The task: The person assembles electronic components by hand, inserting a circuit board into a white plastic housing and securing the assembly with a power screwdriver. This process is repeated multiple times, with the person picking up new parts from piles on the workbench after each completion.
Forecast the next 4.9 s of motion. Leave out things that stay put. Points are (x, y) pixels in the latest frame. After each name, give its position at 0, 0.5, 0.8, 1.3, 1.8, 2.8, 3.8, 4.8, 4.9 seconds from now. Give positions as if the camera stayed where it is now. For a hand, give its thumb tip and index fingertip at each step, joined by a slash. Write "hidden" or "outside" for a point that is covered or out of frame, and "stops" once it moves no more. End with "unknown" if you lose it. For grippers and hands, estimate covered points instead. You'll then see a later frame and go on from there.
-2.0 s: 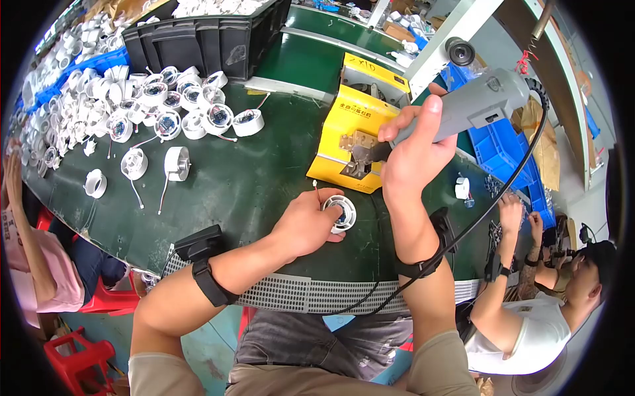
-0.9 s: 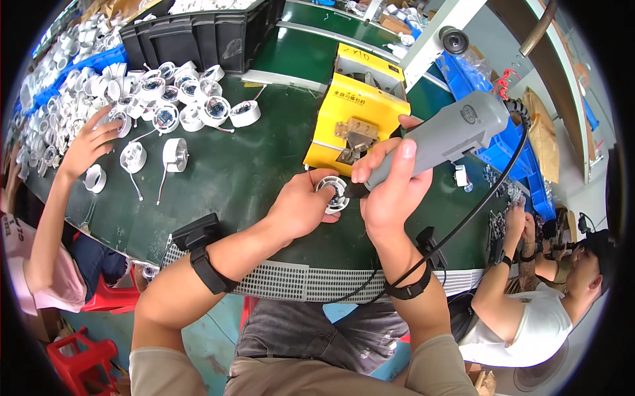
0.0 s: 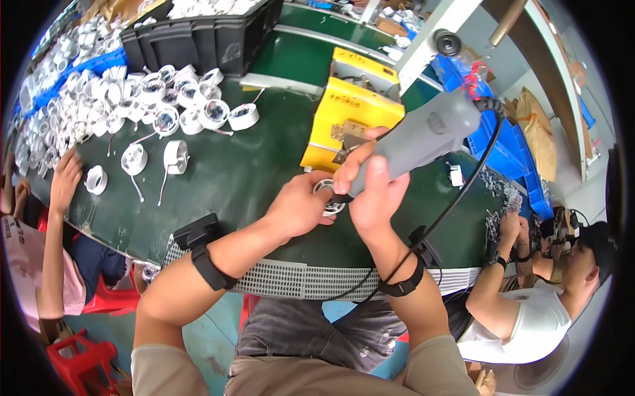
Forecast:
grey electric screwdriver: (412, 145) (318, 103) (318, 103) (318, 103) (318, 103) (318, 103) (318, 103) (444, 105) (447, 105)
white round housing with circuit board: (328, 197) (209, 118) stops
white round housing with circuit board: (455, 175) (457, 169) (439, 171) (352, 212) (334, 206) (319, 217) (330, 212) (320, 201) (322, 202)
left hand: (330, 189)/(337, 186) (232, 240)/(262, 226) outside (352, 211)/(360, 198) (339, 227)/(338, 184) (324, 174)/(339, 207) (332, 183)/(354, 182) (324, 194)/(329, 186) (325, 195)/(330, 186)
right hand: (379, 158)/(368, 133) (449, 167)/(462, 165) (432, 170)/(444, 164) (333, 238)/(358, 185) (353, 207)/(344, 199) (336, 226)/(345, 226) (338, 219)/(341, 206) (412, 101)/(417, 82) (423, 96)/(425, 79)

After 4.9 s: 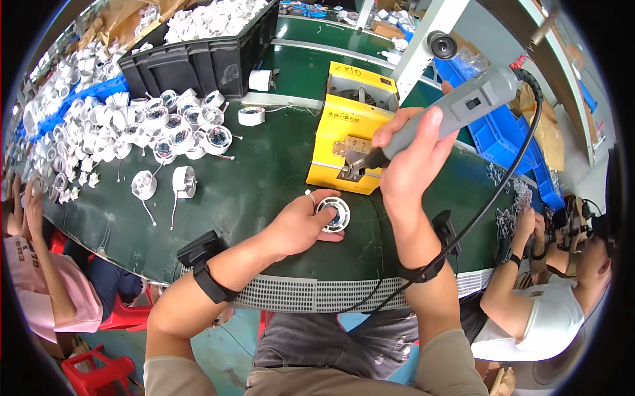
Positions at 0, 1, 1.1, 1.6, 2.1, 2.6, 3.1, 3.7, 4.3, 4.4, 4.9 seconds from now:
grey electric screwdriver: (444, 116) (410, 154) (402, 157) (394, 165) (357, 116) stops
white round housing with circuit board: (332, 215) (330, 209) (330, 210) (328, 209) (200, 169) stops
white round housing with wired blue battery: (261, 80) (261, 80) (261, 80) (261, 80) (261, 80) (261, 80) (261, 80) (290, 62) (252, 33) (232, 59) (306, 241)
left hand: (334, 209)/(339, 199) (331, 203)/(337, 196) (331, 203)/(337, 197) (330, 199)/(336, 198) (225, 147)/(213, 111) (255, 51)/(236, 42) (253, 50)/(239, 41) (254, 45)/(239, 43) (259, 68)/(244, 15) (250, 90)/(224, 22) (301, 228)/(313, 211)
right hand: (422, 107)/(423, 87) (406, 152)/(394, 130) (400, 156)/(389, 133) (383, 171)/(376, 142) (422, 175)/(459, 159) (309, 72)/(308, 66) (295, 57)/(299, 52) (300, 72)/(305, 61) (237, 36)/(268, 46) (206, 56)/(245, 74) (440, 256)/(441, 250)

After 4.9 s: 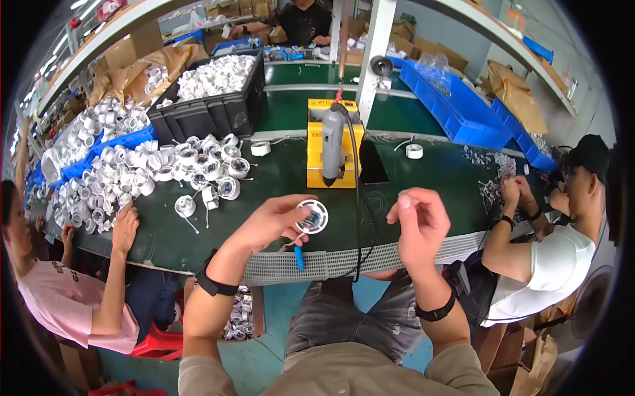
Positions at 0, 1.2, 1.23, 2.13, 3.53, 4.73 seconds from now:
grey electric screwdriver: (332, 146) (380, 132) (381, 133) (373, 139) (373, 135) (416, 164)
white round housing with wired blue battery: (312, 216) (332, 212) (333, 212) (336, 220) (338, 222) (320, 223)
left hand: (307, 209)/(315, 201) (328, 217)/(336, 204) (327, 218)/(338, 206) (337, 221)/(341, 215) (333, 243)/(340, 220) (314, 238)/(314, 218)
right hand: (396, 198)/(396, 194) (366, 146)/(378, 124) (368, 145)/(379, 125) (352, 156)/(361, 135) (387, 138)/(374, 124) (392, 176)/(388, 152)

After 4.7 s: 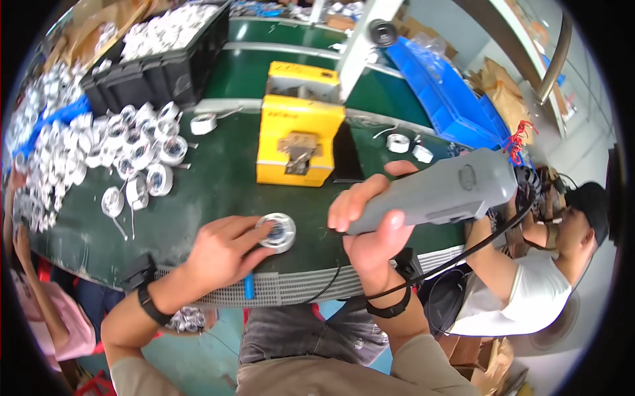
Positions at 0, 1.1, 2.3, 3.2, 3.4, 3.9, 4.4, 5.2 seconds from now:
grey electric screwdriver: (432, 193) (321, 128) (321, 128) (321, 128) (321, 128) (321, 128) (321, 128) (410, 106)
white round housing with wired blue battery: (276, 233) (101, 193) (107, 185) stops
white round housing with circuit board: (398, 143) (393, 148) (312, 225) (303, 220) (300, 213) (313, 219) (323, 222) (298, 210)
left hand: (267, 252)/(269, 227) (100, 218)/(115, 205) (322, 235)/(329, 200) (296, 197)/(316, 197) (290, 192)/(311, 189) (309, 215)/(320, 189) (328, 219)/(331, 197) (295, 204)/(296, 196)
right hand: (397, 214)/(389, 160) (384, 150)/(403, 136) (340, 209)/(334, 211) (320, 223)/(327, 214) (331, 216)/(334, 208) (321, 228)/(321, 213) (332, 213)/(331, 199) (358, 96)/(364, 76)

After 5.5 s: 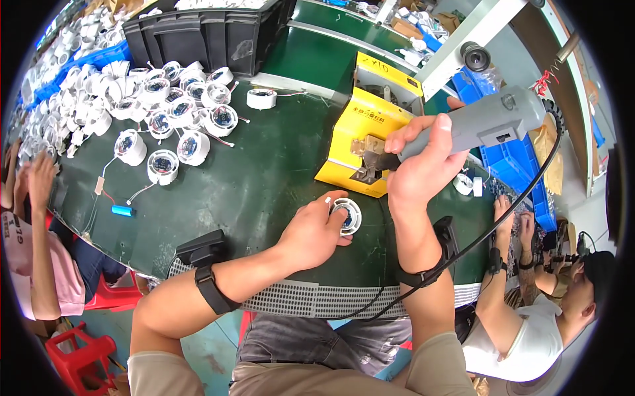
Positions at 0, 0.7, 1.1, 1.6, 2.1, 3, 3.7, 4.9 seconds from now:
grey electric screwdriver: (466, 128) (468, 128) (466, 139) (468, 135) (458, 176) (452, 184) stops
right hand: (444, 115)/(446, 96) (445, 116)/(447, 98) (442, 125)/(448, 106) (444, 122)/(449, 105) (437, 176)/(433, 148) (422, 187)/(421, 151) (422, 187)/(420, 151) (411, 184)/(415, 153)

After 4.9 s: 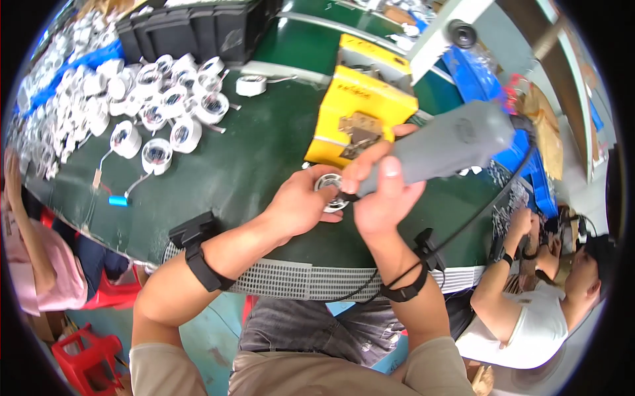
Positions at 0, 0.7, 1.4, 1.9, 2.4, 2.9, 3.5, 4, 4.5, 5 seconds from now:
grey electric screwdriver: (432, 150) (370, 109) (370, 109) (370, 109) (370, 109) (370, 109) (370, 109) (370, 109) (377, 113) (445, 92)
white round housing with circuit board: (331, 192) (145, 166) stops
white round housing with circuit board: (462, 171) (436, 168) (356, 206) (330, 192) (341, 204) (345, 208) (346, 202) (340, 206) (321, 201) (319, 193)
left hand: (337, 186)/(341, 179) (306, 188)/(306, 177) (344, 190)/(361, 187) (314, 160)/(335, 184) (326, 183)/(339, 180) (337, 193)/(352, 183) (331, 194)/(343, 165) (336, 201)/(353, 167) (328, 198)/(333, 186) (321, 188)/(325, 178)
right hand: (387, 155)/(393, 126) (430, 176)/(440, 169) (323, 221)/(377, 152) (347, 201)/(339, 203) (350, 214)/(358, 215) (348, 214)/(357, 210) (362, 211)/(362, 198) (342, 211)/(352, 196) (332, 157)/(370, 108) (415, 85)/(421, 69)

